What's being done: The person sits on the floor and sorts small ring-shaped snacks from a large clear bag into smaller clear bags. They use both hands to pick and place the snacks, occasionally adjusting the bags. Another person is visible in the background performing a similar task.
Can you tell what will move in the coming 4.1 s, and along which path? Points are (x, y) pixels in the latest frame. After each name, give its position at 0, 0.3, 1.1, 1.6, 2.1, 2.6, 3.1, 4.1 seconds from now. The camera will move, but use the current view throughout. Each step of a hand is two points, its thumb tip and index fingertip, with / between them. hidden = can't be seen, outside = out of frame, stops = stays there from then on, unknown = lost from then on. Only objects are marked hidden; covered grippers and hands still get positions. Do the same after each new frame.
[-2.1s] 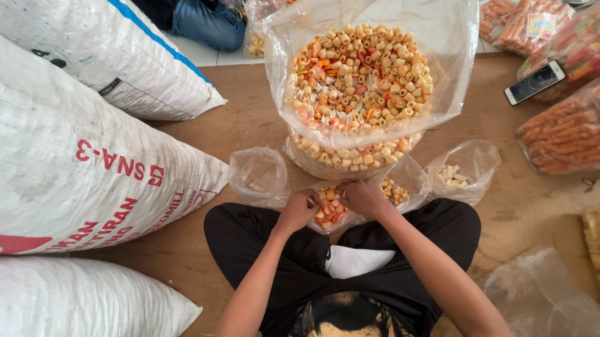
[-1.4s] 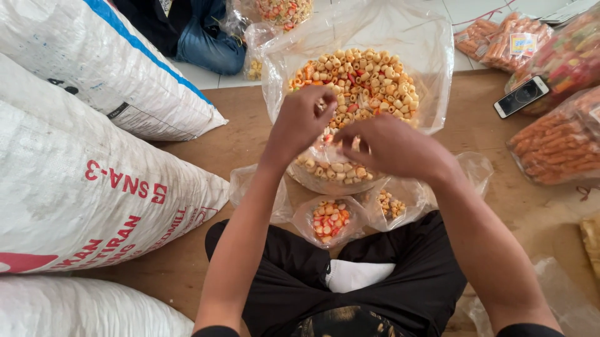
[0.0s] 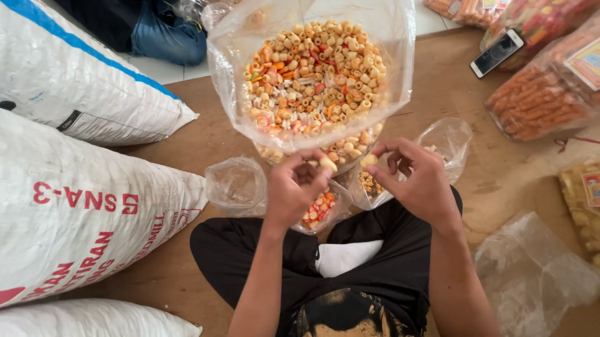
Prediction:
pale ring-shaped snack: (327, 164) (353, 185) hidden hidden hidden hidden hidden hidden
pale ring-shaped snack: (368, 161) (380, 172) hidden hidden hidden hidden hidden hidden
left hand: (329, 173)/(325, 157) (356, 194)/(350, 180) (377, 186)/(374, 181) (347, 129)/(351, 121) (283, 43)/(291, 46) (283, 43)/(288, 47) (282, 44)/(284, 47) (378, 195)/(375, 186)
right hand: (368, 170)/(373, 152) (382, 176)/(383, 168) (393, 170)/(392, 164) (374, 155)/(375, 140) (314, 46)/(311, 42) (310, 41)/(308, 43) (303, 49)/(301, 44) (381, 174)/(383, 169)

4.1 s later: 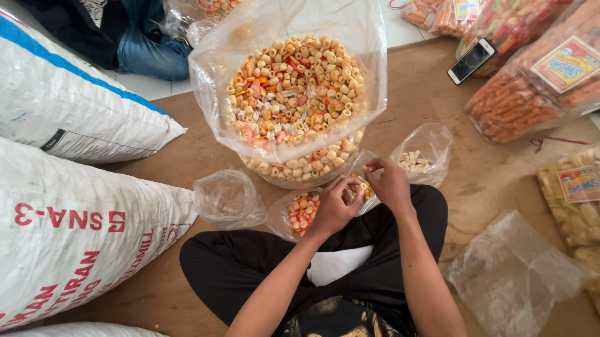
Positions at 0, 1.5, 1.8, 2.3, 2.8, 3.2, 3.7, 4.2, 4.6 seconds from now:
pale ring-shaped snack: hidden hidden hidden hidden hidden (312, 139) (355, 208) hidden hidden
pale ring-shaped snack: hidden hidden hidden hidden hidden (327, 132) (364, 181) hidden hidden
left hand: (363, 191)/(360, 182) (277, 76)/(278, 72) (260, 76)/(268, 85) (276, 79)/(278, 78) (276, 85)/(276, 84) (318, 148)/(312, 139) (356, 216)/(357, 205) (362, 207)/(363, 198) (366, 209)/(370, 193)
right hand: (366, 172)/(368, 168) (294, 90)/(298, 80) (302, 66)/(296, 71) (294, 75)/(293, 73) (297, 76)/(296, 72) (329, 142)/(328, 126) (365, 186)/(363, 179) (370, 189)/(369, 181) (378, 186)/(377, 174)

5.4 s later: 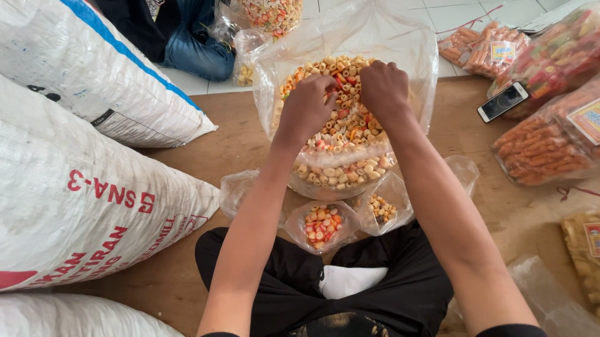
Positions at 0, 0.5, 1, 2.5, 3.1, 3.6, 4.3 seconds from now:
pale ring-shaped snack: hidden hidden hidden hidden hidden (356, 88) (389, 176)
left hand: (335, 94)/(335, 89) (341, 91)/(343, 85) (335, 86)/(335, 89) (393, 212)/(400, 193) (349, 117)/(351, 111) (347, 100)/(343, 98) (357, 90)/(358, 89)
right hand: (371, 91)/(370, 88) (362, 94)/(365, 87) (368, 140)/(375, 127) (397, 189)/(397, 180) (369, 85)/(369, 84) (357, 94)/(356, 84) (386, 179)/(389, 173)

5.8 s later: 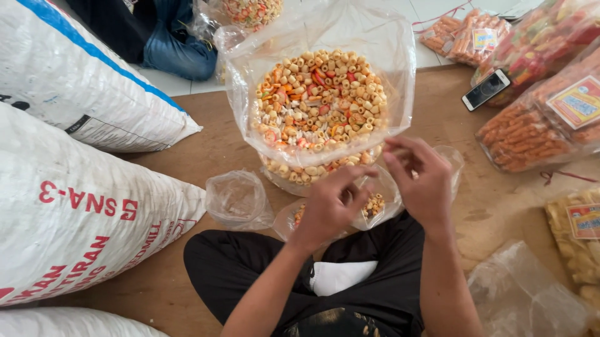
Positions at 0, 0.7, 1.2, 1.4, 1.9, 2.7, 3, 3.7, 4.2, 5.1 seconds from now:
pale ring-shaped snack: hidden hidden (337, 86) (344, 88) (395, 154) hidden hidden hidden hidden hidden
left hand: (373, 187)/(377, 171) (322, 95)/(325, 85) (323, 94)/(324, 98) (319, 92)/(318, 98) (344, 92)/(337, 97) (370, 198)/(368, 196) (370, 200)/(369, 192) (285, 132)/(297, 119) (286, 107)/(297, 94) (317, 75)/(313, 81)
right hand: (382, 154)/(386, 140) (335, 101)/(335, 96) (339, 96)/(341, 83) (345, 96)/(348, 85) (393, 158)/(397, 150) (380, 196)/(384, 190) (388, 193)/(390, 185) (310, 86)/(308, 80) (300, 80)/(306, 81) (334, 104)/(341, 94)

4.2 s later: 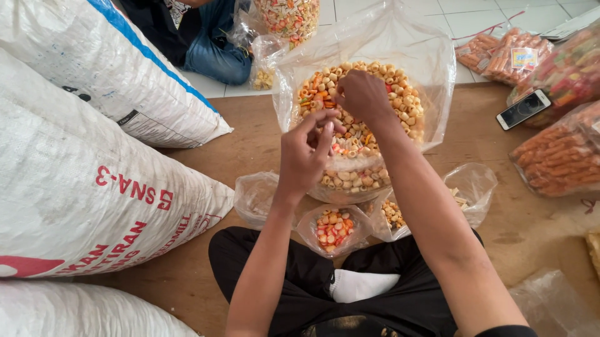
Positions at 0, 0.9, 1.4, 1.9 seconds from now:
pale ring-shaped snack: hidden (377, 115) (409, 208) hidden
left hand: (329, 126)/(341, 114) (355, 93)/(350, 99) (403, 235)/(401, 230) (399, 226)/(396, 220)
right hand: (337, 96)/(342, 97) (376, 126)/(383, 116) (406, 210)/(409, 210) (415, 217)/(419, 214)

